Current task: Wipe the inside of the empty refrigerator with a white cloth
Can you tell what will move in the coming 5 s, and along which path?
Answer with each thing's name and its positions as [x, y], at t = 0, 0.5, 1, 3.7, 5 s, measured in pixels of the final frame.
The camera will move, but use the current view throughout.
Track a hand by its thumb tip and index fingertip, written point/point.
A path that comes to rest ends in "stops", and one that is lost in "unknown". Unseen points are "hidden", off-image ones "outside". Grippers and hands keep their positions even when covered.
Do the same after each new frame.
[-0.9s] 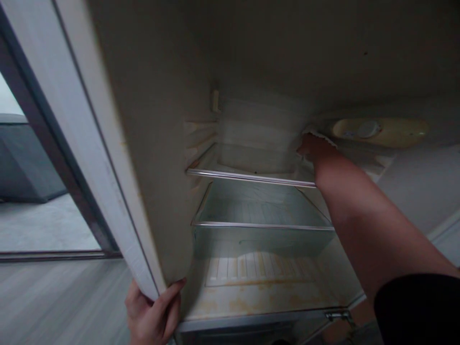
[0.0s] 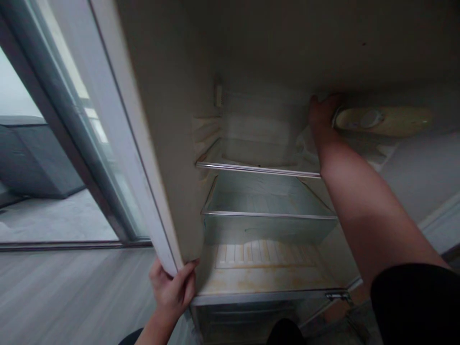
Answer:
white cleaning cloth: [309, 142] [326, 138] hidden [306, 158] [242, 169]
right hand: [312, 100]/[336, 97] [341, 96]/[366, 90] unknown

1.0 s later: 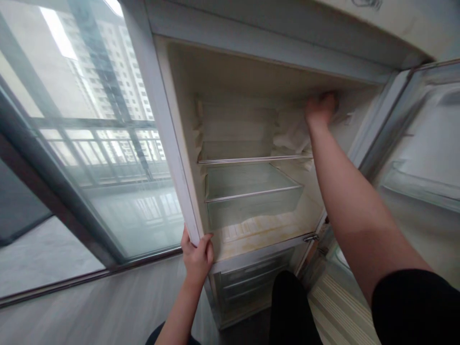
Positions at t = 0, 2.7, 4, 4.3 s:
white cleaning cloth: hidden [273, 149] [229, 163] hidden

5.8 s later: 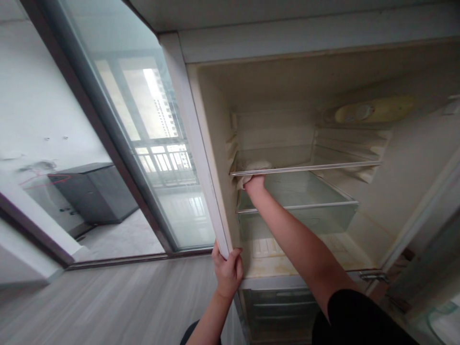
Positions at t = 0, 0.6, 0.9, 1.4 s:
white cleaning cloth: hidden [292, 220] [283, 283] [287, 302]
left hand: [234, 255]/[240, 251] [236, 264]/[241, 260] [268, 299]/[267, 274] [270, 293]/[271, 269]

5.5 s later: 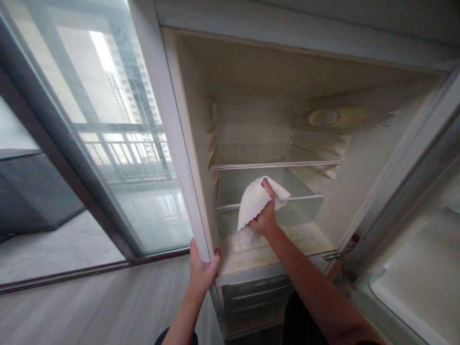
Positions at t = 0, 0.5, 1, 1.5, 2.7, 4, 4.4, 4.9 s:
white cleaning cloth: [257, 201] [247, 205] [246, 204] [247, 205] [231, 199] stops
right hand: [244, 212]/[249, 192] [230, 211]/[238, 194] [228, 211]/[239, 196] [228, 211]/[239, 197] [217, 195]/[219, 189] stops

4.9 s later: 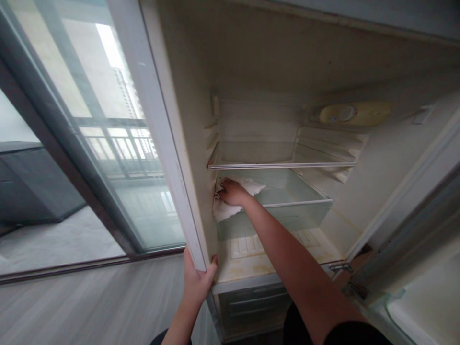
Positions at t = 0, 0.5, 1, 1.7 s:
white cleaning cloth: [233, 197] [233, 198] [233, 198] [231, 185]
right hand: [217, 192]/[219, 189] [217, 192]/[220, 189] [216, 192]/[220, 185] [218, 183]/[222, 177]

